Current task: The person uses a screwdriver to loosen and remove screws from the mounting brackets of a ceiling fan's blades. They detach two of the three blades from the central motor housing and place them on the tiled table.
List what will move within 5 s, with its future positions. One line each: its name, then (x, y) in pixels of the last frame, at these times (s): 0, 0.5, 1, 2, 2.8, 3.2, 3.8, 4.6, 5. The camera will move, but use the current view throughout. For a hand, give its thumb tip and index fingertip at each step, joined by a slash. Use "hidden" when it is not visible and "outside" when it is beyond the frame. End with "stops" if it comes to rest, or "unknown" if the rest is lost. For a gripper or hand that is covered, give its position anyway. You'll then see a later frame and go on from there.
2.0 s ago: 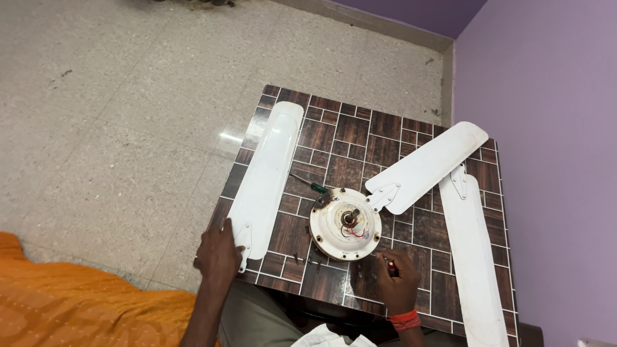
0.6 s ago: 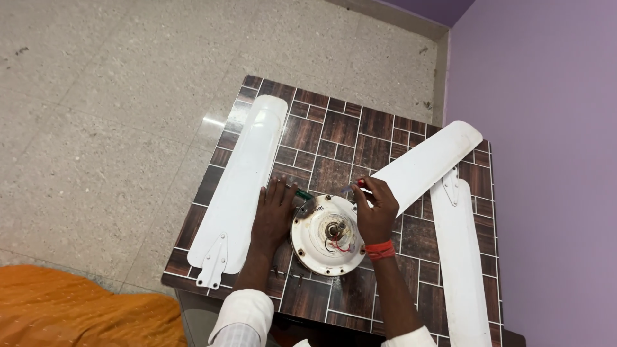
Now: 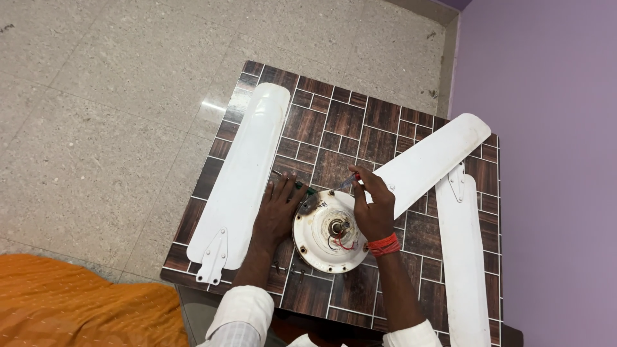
red-capped tester screwdriver: (350, 181) (350, 180) (347, 182) (349, 180) (347, 182) (342, 183) (349, 180) (349, 182) (381, 184)
right hand: (353, 182)/(353, 168) (351, 180)/(352, 171) (350, 184)/(351, 173) (349, 182)/(353, 168) (352, 183)/(354, 174) (346, 181)/(345, 168) (357, 180)/(354, 168) (344, 184)/(351, 173) (390, 175)/(398, 162)

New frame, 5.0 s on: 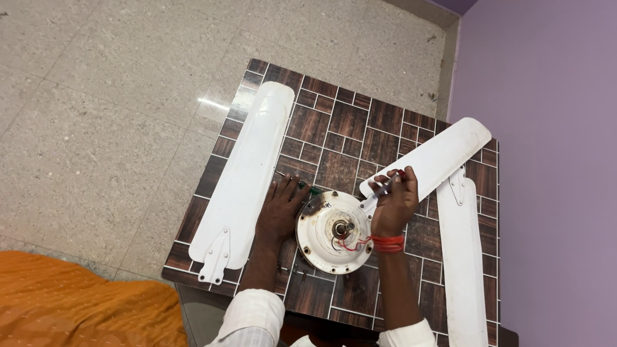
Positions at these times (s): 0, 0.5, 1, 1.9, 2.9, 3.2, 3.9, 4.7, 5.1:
red-capped tester screwdriver: (385, 186) (343, 184) (344, 185) (367, 188) (401, 270) (403, 265) (379, 258) (375, 260) (386, 253)
small dark screw: (335, 194) (332, 193) (333, 194) (350, 187) (386, 267) (386, 263) hidden hidden hidden
left hand: (310, 209)/(308, 184) (310, 208)/(308, 184) (309, 208)/(308, 184) (309, 207)/(308, 183) (302, 207)/(300, 176) (301, 204)/(297, 176) stops
right hand: (394, 178)/(402, 165) (331, 196)/(343, 172) (332, 196)/(342, 175) (353, 187)/(360, 172) (393, 265)/(401, 256) (393, 261)/(403, 252) (364, 260)/(372, 243) (359, 261)/(369, 244) (375, 250)/(384, 238)

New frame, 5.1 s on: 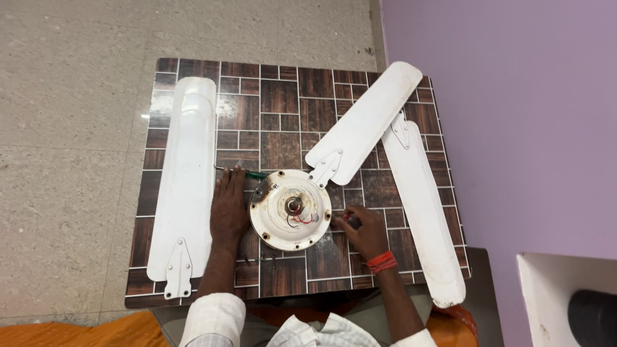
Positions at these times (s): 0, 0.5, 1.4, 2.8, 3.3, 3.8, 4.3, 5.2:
red-capped tester screwdriver: (349, 220) (331, 166) (323, 169) (315, 163) (320, 161) (320, 161) (320, 161) (311, 161)
left hand: (262, 198)/(241, 168) (254, 198)/(239, 171) (245, 194)/(241, 173) (321, 162)/(325, 152) (329, 163)/(326, 157) (329, 164)/(322, 151) (331, 163)/(328, 152) (315, 156)/(318, 146)
right hand: (337, 219)/(345, 206) (335, 165)/(337, 164) (316, 171)/(326, 159) (333, 170)/(328, 168) stops

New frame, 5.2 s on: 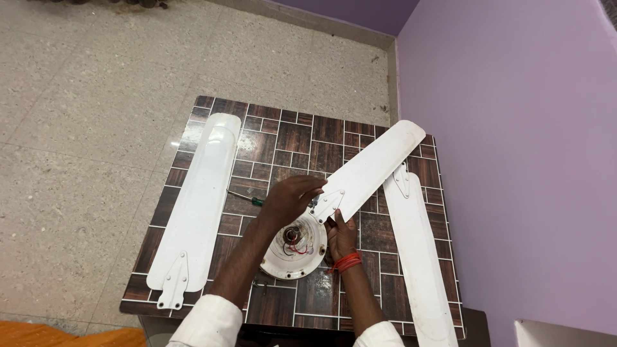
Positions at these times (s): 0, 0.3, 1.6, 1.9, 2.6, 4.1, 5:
left hand: (321, 194)/(325, 185) (325, 195)/(325, 189) (326, 200)/(327, 193) (329, 203)/(327, 198) (329, 203)/(331, 188) (326, 196)/(326, 184) (323, 192)/(328, 183)

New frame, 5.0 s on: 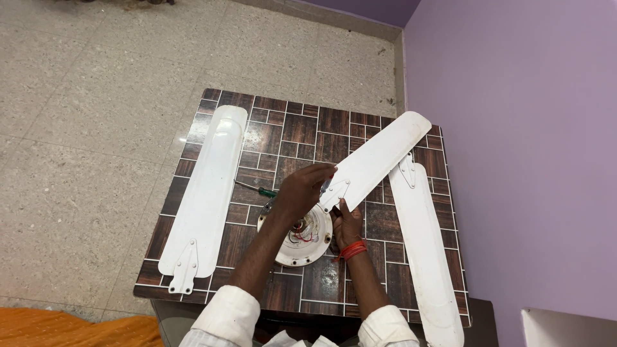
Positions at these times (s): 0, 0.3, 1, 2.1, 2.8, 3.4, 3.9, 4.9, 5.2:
left hand: (329, 179)/(334, 170) (333, 185)/(334, 177) (337, 183)/(340, 174) (334, 184)/(337, 173) (338, 190)/(335, 174) (338, 186)/(337, 178) (333, 184)/(335, 173) (322, 171)/(328, 160) (326, 175)/(323, 164)

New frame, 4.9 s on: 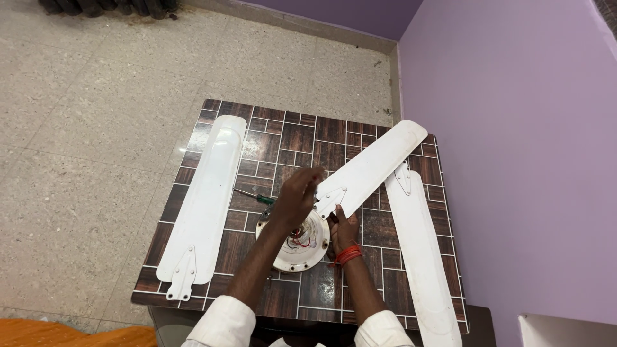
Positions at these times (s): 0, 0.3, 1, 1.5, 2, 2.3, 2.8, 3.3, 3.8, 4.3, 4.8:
red-capped tester screwdriver: (315, 186) (316, 181) (318, 196) (256, 222) (246, 264) (247, 266) (240, 251) (286, 232) (267, 239) (259, 240) (271, 231)
white fan blade: (372, 169) (372, 167) (373, 166) (372, 165) (374, 167) (371, 167) (370, 168) (367, 168) (368, 167) (402, 179) (429, 218)
small dark screw: (314, 206) (314, 207) hidden hidden (251, 273) (251, 274) hidden hidden hidden hidden hidden
left hand: (318, 180)/(325, 169) (323, 184)/(320, 172) (319, 203)/(315, 198) (262, 226)/(257, 221) (248, 268)/(250, 263) (248, 268)/(251, 263) (246, 254)/(246, 244) (302, 251)/(293, 212) (297, 251)/(291, 216) (294, 250)/(283, 224) (291, 250)/(283, 222)
right hand: (338, 206)/(338, 203) (338, 205)/(338, 202) (338, 205)/(338, 202) (340, 206)/(341, 200) (342, 205)/(344, 197) (340, 205)/(343, 197) (340, 205)/(342, 199) (338, 206)/(337, 200) (343, 203)/(341, 200) (402, 238)/(395, 227) (434, 278)/(426, 267)

